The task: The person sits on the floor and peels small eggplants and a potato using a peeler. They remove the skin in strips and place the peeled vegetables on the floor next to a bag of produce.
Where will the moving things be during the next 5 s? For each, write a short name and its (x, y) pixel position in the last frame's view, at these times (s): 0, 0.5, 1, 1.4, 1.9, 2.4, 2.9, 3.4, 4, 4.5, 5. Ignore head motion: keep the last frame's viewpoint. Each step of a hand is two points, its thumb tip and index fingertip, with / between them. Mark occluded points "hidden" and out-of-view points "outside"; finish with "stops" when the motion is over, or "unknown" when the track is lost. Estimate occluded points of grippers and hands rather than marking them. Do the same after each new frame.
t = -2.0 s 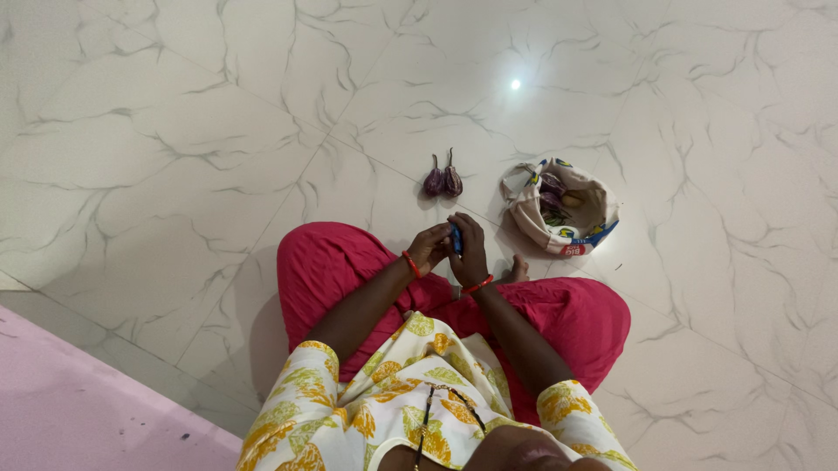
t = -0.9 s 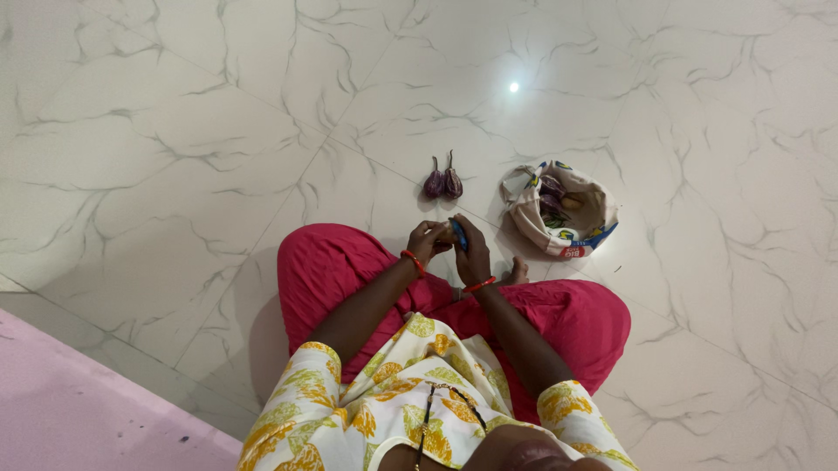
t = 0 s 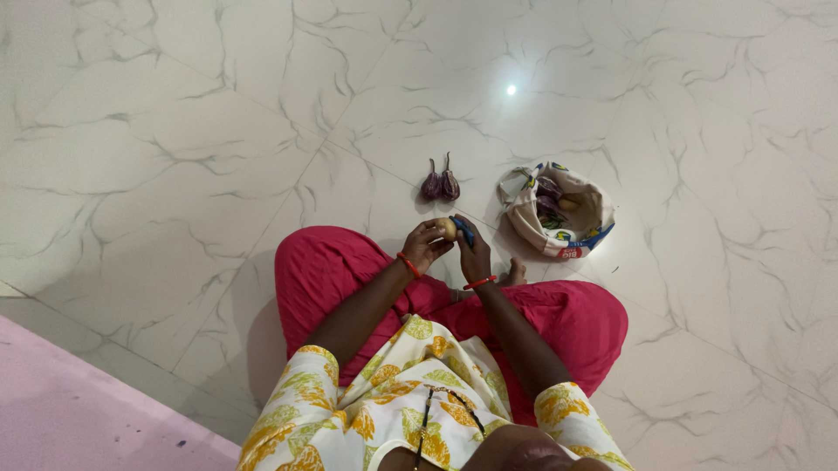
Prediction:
blue peeler: (465, 232) (468, 232) (463, 235) (447, 248) (469, 234) (471, 234) (462, 233) (442, 245) (456, 239) (465, 233) (450, 236)
right hand: (459, 231)/(458, 217) (462, 229)/(455, 224) (456, 233)/(458, 217) (443, 245)/(438, 224) (463, 228)/(455, 219) (465, 228)/(458, 222) (451, 235)/(458, 219) (447, 248)/(438, 223) (450, 236)/(450, 223) (460, 232)/(456, 223) (444, 237)/(447, 219)

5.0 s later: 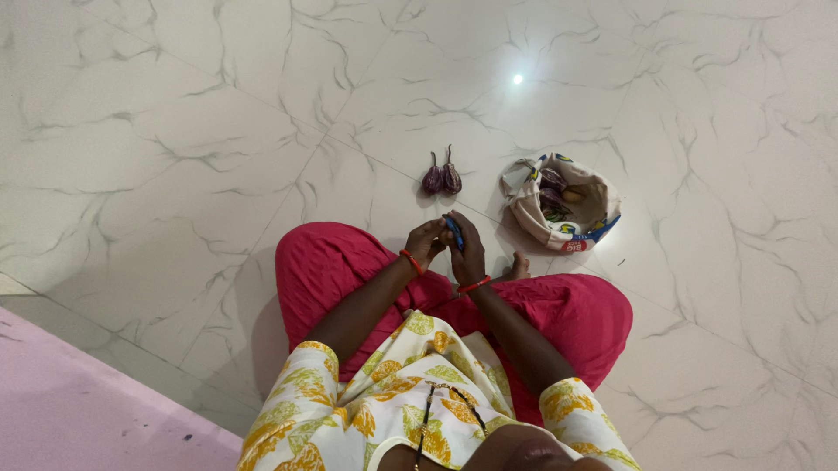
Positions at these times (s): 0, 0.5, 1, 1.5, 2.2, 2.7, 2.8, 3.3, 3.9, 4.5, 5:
blue peeler: (454, 232) (455, 231) (473, 226) (445, 236) (475, 229) (448, 236) (445, 236) (461, 233) (474, 221) (470, 226) (474, 234)
left hand: (441, 220)/(445, 226) (430, 213)/(438, 209) (439, 220)/(440, 226) (433, 216)/(433, 213) (450, 230)/(451, 226) (438, 221)/(440, 211) (438, 229)/(444, 214) (441, 231)/(445, 212) (438, 221)/(446, 216) (455, 228)/(450, 219) (455, 227)/(453, 242)
right hand: (448, 233)/(452, 214) (443, 235)/(453, 217) (462, 223)/(462, 215) (442, 241)/(445, 216) (466, 220)/(455, 221) (445, 240)/(447, 216) (441, 244)/(437, 221) (448, 227)/(447, 223) (465, 223)/(465, 208) stops

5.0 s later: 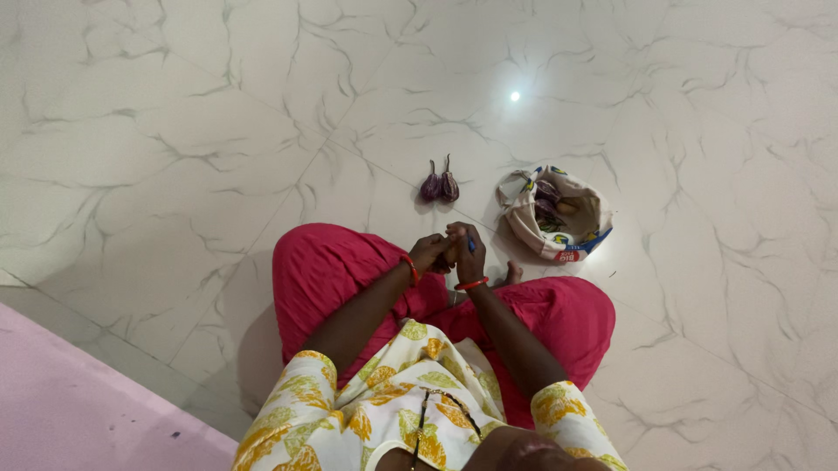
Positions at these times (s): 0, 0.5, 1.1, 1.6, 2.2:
small potato: (450, 251) (449, 233) (447, 245) (460, 240) (459, 235)
left hand: (452, 235)/(448, 250) (436, 221)/(453, 234) (436, 226)/(453, 245) (442, 228)/(464, 260) (452, 234)/(462, 242)
right hand: (462, 229)/(452, 227) (442, 237)/(455, 215) (431, 259)/(447, 225) (466, 237)/(461, 224) (472, 231)/(469, 223)

